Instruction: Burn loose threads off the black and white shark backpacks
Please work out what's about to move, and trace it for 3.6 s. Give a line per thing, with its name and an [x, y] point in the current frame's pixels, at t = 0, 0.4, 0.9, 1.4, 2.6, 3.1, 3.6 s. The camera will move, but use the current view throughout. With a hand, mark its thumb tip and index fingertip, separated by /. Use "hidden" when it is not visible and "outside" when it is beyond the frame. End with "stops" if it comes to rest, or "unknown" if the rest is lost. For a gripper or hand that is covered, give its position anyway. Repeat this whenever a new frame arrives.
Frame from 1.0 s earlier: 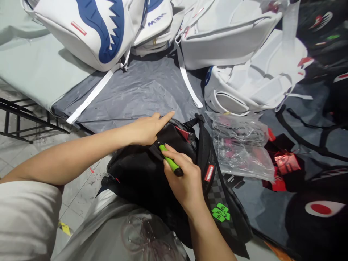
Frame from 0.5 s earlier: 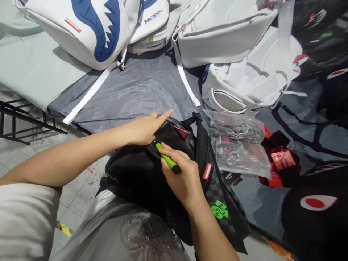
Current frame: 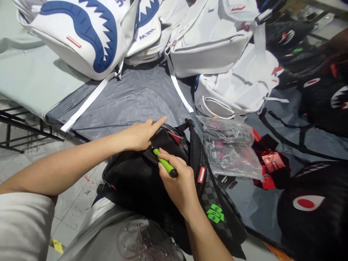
green thread burner pen: [164, 162] [161, 162] [249, 192] hidden [225, 175] [182, 158] [162, 157]
black shark backpack with checkered straps: [157, 185] [152, 180] [150, 182] [149, 174] [162, 189] stops
small black and pink card: hidden hidden [233, 184] [238, 180] [197, 163] [167, 152] hidden
left hand: [147, 141]/[165, 117] [148, 142]/[163, 117] [158, 138]/[174, 119] [149, 138]/[157, 117] [149, 144]/[164, 116] [149, 143]/[165, 117] [141, 154]/[142, 126]
right hand: [159, 162]/[154, 154] [158, 165]/[154, 158] [241, 183]/[248, 185] [247, 192]/[243, 189] [219, 173]/[209, 165] [174, 156]/[168, 152] [165, 157]/[160, 158]

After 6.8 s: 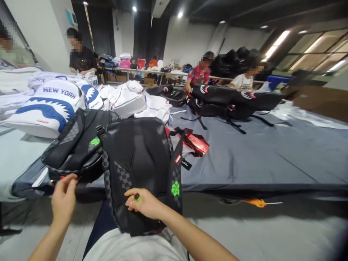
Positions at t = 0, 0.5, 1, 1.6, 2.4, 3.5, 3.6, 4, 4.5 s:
green thread burner pen: [138, 198] [162, 185] [162, 182] [182, 160] [180, 163] [175, 160] [175, 160] [177, 171] hidden
black shark backpack with checkered straps: [140, 170] [141, 168] [145, 164] [143, 157] [142, 152] [139, 154] [139, 154] [142, 170] [145, 187]
left hand: [82, 175]/[84, 170] [138, 170]/[142, 163] [167, 156]/[159, 150] [162, 163]/[163, 154] [162, 163]/[159, 160] [161, 161]/[159, 161] [161, 162]/[159, 161] [157, 157]/[158, 150] [159, 172]/[153, 164]
right hand: [126, 204]/[122, 197] [154, 182]/[155, 182] [153, 178]/[154, 183] [183, 157]/[178, 153] [170, 158]/[170, 161] [166, 157]/[167, 160] [166, 157]/[166, 160] [167, 166]/[168, 158] unknown

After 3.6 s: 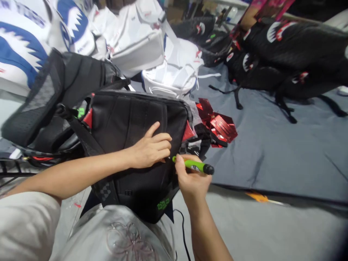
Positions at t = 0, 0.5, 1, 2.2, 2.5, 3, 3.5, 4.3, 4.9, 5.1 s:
green thread burner pen: [192, 165] [193, 188] hidden [173, 178] [158, 164] [163, 164] [162, 163] [156, 161] stops
black shark backpack with checkered straps: [136, 149] [138, 170] [140, 203] [144, 202] [140, 191] [136, 186] [136, 185] [135, 185] [133, 183] [133, 183]
left hand: [169, 159]/[165, 157] [164, 153]/[167, 142] [162, 191]/[156, 173] [144, 152]/[159, 124] [144, 146]/[154, 121] [147, 145]/[167, 123] [149, 145]/[166, 118] [149, 141]/[163, 119] [146, 143]/[159, 117] [147, 142]/[158, 117]
right hand: [179, 156]/[178, 160] [179, 176]/[183, 161] unknown

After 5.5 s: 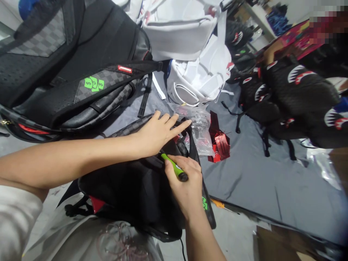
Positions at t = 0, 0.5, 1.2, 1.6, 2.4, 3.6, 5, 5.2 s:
green thread burner pen: [174, 167] [174, 167] [174, 167] [173, 168] [166, 165] [161, 158] [153, 156] [154, 156]
black shark backpack with checkered straps: [141, 183] [141, 183] [141, 183] [149, 190] [152, 186] [143, 186] stops
left hand: [165, 143]/[191, 121] [164, 144]/[189, 121] [165, 143]/[189, 122] [145, 148]/[178, 116] [138, 140]/[153, 104] [135, 137]/[152, 106] stops
right hand: [168, 161]/[166, 158] [168, 161]/[166, 159] [168, 161]/[166, 158] [164, 162]/[163, 156] [159, 159]/[156, 153] [155, 159]/[149, 149] [148, 154]/[143, 147] [149, 155]/[144, 147]

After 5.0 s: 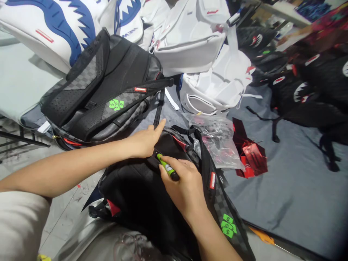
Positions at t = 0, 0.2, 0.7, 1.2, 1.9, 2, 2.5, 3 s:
green thread burner pen: [167, 166] [168, 166] [198, 180] [229, 184] [262, 207] [261, 202] [276, 194] [179, 166]
black shark backpack with checkered straps: [160, 196] [161, 197] [158, 193] [162, 190] [163, 192] [164, 191] [164, 195] [164, 208]
small black card: [231, 181] [231, 181] [231, 181] [231, 181] [238, 181] [237, 180] [284, 189] hidden
left hand: [151, 147]/[165, 120] [152, 147]/[165, 120] [153, 146]/[163, 117] [156, 146]/[163, 118] [158, 146]/[164, 119] [158, 147]/[164, 119] [158, 148]/[165, 119] [156, 162]/[156, 129]
right hand: [163, 164]/[158, 157] [164, 165]/[159, 157] [200, 176]/[198, 170] [223, 181]/[225, 175] [232, 187]/[223, 176] [233, 186]/[223, 176] [265, 184]/[256, 177] [175, 164]/[168, 163]

